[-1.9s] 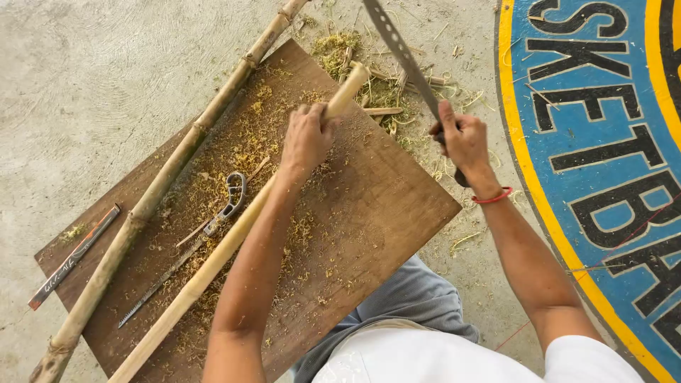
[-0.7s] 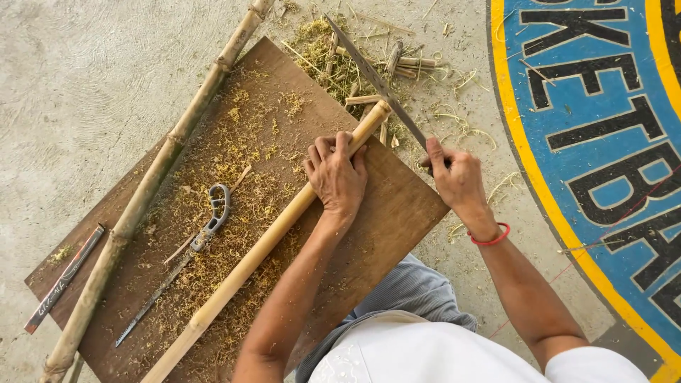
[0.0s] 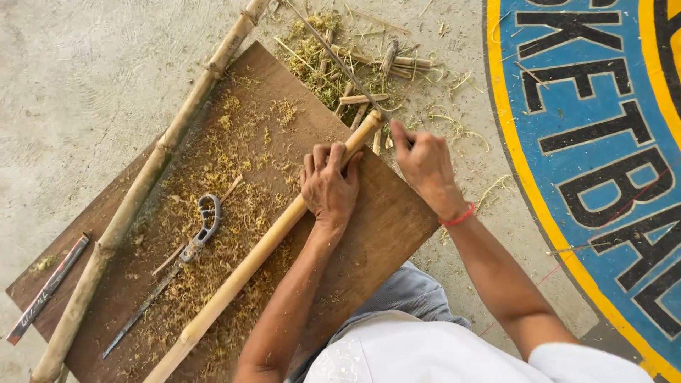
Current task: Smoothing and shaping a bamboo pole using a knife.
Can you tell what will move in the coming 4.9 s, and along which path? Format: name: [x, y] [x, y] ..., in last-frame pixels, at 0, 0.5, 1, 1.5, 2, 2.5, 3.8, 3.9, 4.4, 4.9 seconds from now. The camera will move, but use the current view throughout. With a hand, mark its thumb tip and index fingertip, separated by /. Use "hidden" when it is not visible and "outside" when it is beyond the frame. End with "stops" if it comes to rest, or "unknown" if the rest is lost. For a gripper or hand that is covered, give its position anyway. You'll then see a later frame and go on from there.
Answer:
machete with perforated blade: [355, 83] [351, 80] [349, 74] [348, 117] [382, 96] [374, 91] [372, 80] [381, 80] [395, 69] [389, 66]
smooth peeled bamboo pole: [264, 248] [257, 253] [257, 251] [250, 255] [261, 252] [267, 250] [256, 252] [257, 252] [254, 269] [236, 266]
left hand: [360, 152]/[342, 156] [359, 148]/[341, 154] [359, 145]/[342, 147] [365, 150]/[343, 153] [364, 153]/[342, 154] [363, 154]/[343, 157] [360, 149]/[342, 153] [360, 150]/[339, 151] [360, 169]/[343, 178] [343, 150]/[333, 191]
right hand: [393, 123]/[402, 155] [391, 122]/[405, 158] [391, 114]/[402, 143] [393, 140]/[408, 164] [423, 141]/[417, 168] [419, 138]/[412, 168] [423, 132]/[415, 154] [426, 127]/[413, 151] [451, 139]/[425, 149] [463, 145]/[420, 145]

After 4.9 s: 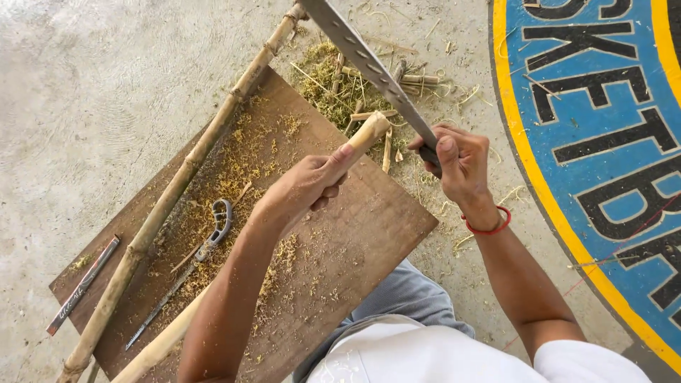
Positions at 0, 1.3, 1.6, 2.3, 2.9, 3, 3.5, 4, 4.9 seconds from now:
machete with perforated blade: [381, 77] [365, 83] [378, 84] [382, 85] [385, 80] [388, 81] [391, 87] [402, 81] [340, 108]
smooth peeled bamboo pole: [250, 250] [280, 268] [316, 259] [317, 260] [313, 264] [309, 267] [288, 281] [296, 259] [299, 263]
rough greenish bamboo pole with nodes: [172, 194] [172, 194] [172, 194] [181, 206] [205, 200] [204, 197] [190, 204] stops
left hand: [345, 150]/[338, 189] [383, 168]/[379, 181] [178, 133]/[123, 125] [220, 169]/[208, 156] [261, 135]/[253, 125] [268, 121]/[259, 110] [329, 246]/[322, 227] [306, 269]/[295, 251] [342, 245]/[321, 245]
right hand: [446, 141]/[414, 146] [399, 142]/[412, 133] [411, 144]/[425, 145] [412, 143]/[427, 146] [414, 142]/[430, 146] [412, 138]/[430, 144] [403, 135]/[423, 145] [445, 121]/[411, 131] [422, 149]/[424, 141]

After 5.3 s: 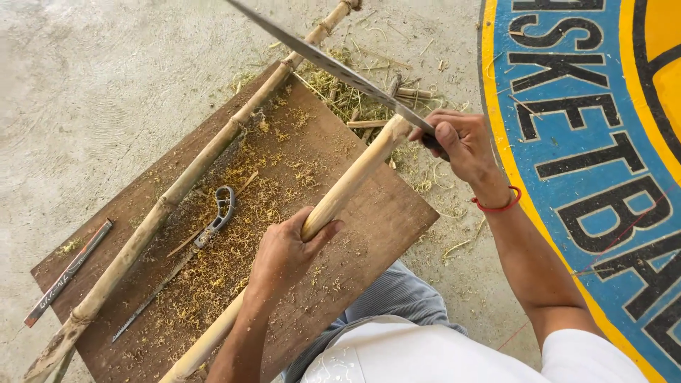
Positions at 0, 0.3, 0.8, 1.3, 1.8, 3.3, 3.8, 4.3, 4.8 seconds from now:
machete with perforated blade: [346, 74] [340, 76] [425, 92] [367, 126] [379, 115] [371, 121] [385, 104] [435, 81] [430, 97]
smooth peeled bamboo pole: [298, 238] [300, 239] [282, 227] [279, 236] [269, 238] [281, 244] [272, 247] [240, 237] [218, 227]
left hand: [340, 227]/[328, 225] [340, 234]/[330, 234] [330, 217]/[322, 209] [360, 166]/[342, 169] [320, 218]/[303, 180] [282, 272]/[272, 241] [267, 271]/[266, 233] [185, 278]/[181, 266] [55, 346]/outside
right hand: [441, 124]/[416, 139] [445, 132]/[414, 141] [466, 139]/[449, 156] [420, 150]/[427, 156] [429, 136]/[434, 156] [421, 148]/[430, 142] [426, 130]/[441, 133] [453, 104]/[466, 123] [442, 121]/[450, 142]

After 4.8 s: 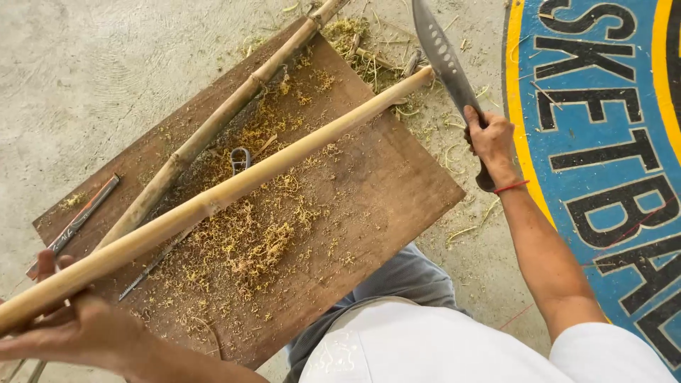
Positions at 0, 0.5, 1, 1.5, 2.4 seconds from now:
machete with perforated blade: [455, 81] [374, 136] [436, 88] [368, 131] [381, 122]
smooth peeled bamboo pole: [229, 191] [227, 178] [215, 161] [229, 171] [228, 193]
left hand: [56, 295]/outside [47, 285]/outside outside outside/[9, 289] outside/[31, 324]
right hand: [465, 107]/[469, 129] [425, 161]/[438, 161] [459, 113]/[468, 133] [422, 158]/[437, 162] [437, 144]/[451, 148]

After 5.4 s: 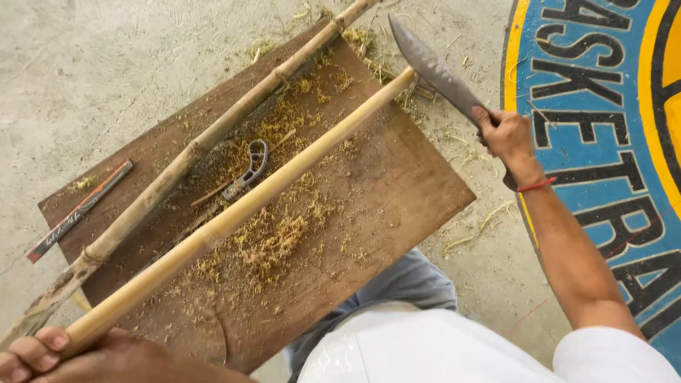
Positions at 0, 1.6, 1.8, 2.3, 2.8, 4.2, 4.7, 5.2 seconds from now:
machete with perforated blade: [447, 83] [446, 89] [428, 97] [440, 99] [429, 97] [407, 124] [397, 121] [425, 89]
smooth peeled bamboo pole: [226, 223] [228, 231] [228, 234] hidden hidden hidden [238, 223] [240, 224]
left hand: outside/[38, 369] outside/[43, 379] [18, 376]/[53, 376] unknown
right hand: [468, 120]/[479, 136] [468, 116]/[472, 132] [457, 126]/[466, 138] [467, 127]/[473, 142] [459, 129]/[468, 141] [448, 153]/[455, 166] [443, 153]/[445, 156] [454, 121]/[468, 139]

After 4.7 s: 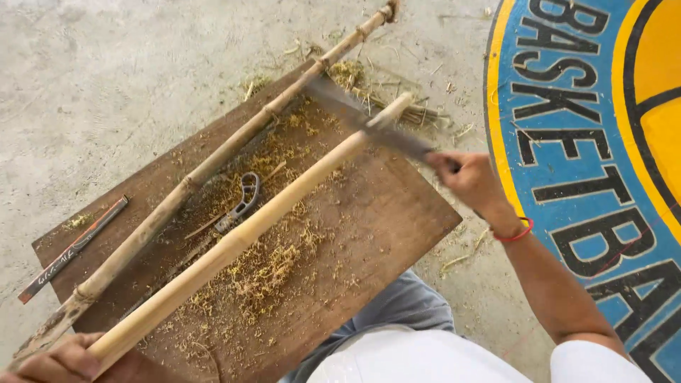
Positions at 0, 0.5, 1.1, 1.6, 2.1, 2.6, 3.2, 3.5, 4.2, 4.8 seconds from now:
machete with perforated blade: [385, 134] [411, 102] [363, 146] [363, 149] [367, 149] [359, 147] [420, 108] [354, 172] [416, 114] [426, 129]
smooth peeled bamboo pole: [234, 242] [235, 242] [242, 239] [241, 233] [228, 240] [224, 245] [234, 250] [246, 247] [237, 248] [215, 240]
right hand: [431, 163]/[434, 166] [441, 132]/[456, 148] [426, 161]/[428, 163] [423, 173]/[428, 177] [423, 167]/[432, 168] [426, 169]/[423, 165] [449, 137]/[458, 154] [415, 184]/[422, 185] [445, 147]/[453, 166] [447, 150]/[455, 168]

